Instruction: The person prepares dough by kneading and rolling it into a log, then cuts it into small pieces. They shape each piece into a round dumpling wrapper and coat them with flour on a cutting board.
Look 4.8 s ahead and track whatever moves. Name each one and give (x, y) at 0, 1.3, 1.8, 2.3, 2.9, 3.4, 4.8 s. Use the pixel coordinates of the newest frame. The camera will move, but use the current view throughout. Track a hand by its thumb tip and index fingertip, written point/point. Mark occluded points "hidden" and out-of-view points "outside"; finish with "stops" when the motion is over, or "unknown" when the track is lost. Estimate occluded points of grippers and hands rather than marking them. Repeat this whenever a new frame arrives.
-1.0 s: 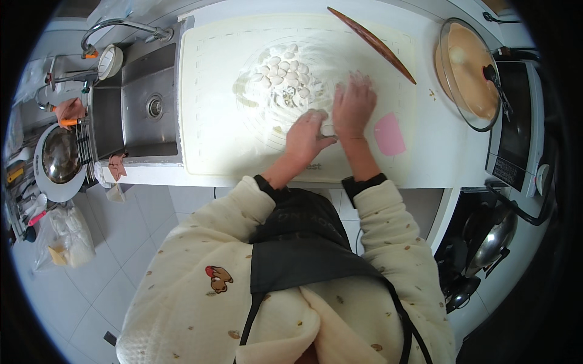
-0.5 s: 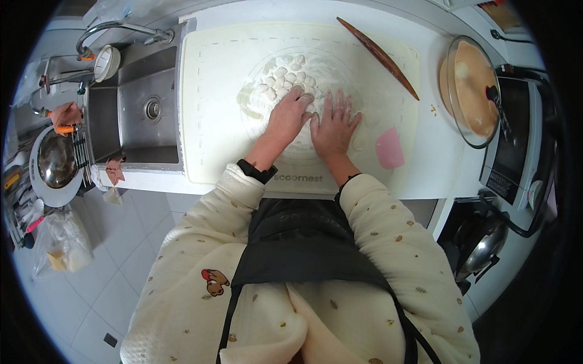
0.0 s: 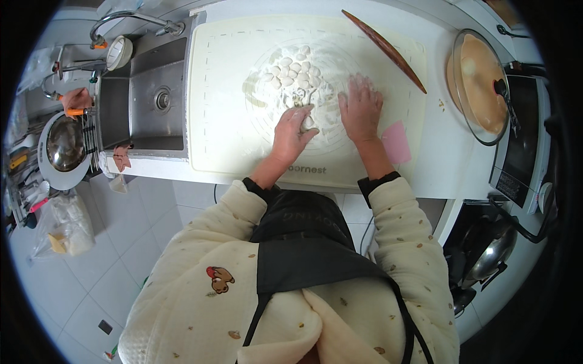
cluster of small dough pieces: (291, 72) (292, 72) (257, 75) stops
left hand: (314, 127)/(312, 110) (328, 83)/(324, 58) (287, 92)/(287, 71) (320, 128)/(327, 111) (327, 137)/(327, 104) (293, 106)/(288, 92) (313, 131)/(312, 106)
right hand: (338, 98)/(349, 77) (302, 109)/(332, 86) (335, 107)/(362, 84) (348, 94)/(372, 77) (341, 103)/(366, 86) (305, 106)/(326, 80) (346, 100)/(363, 82)

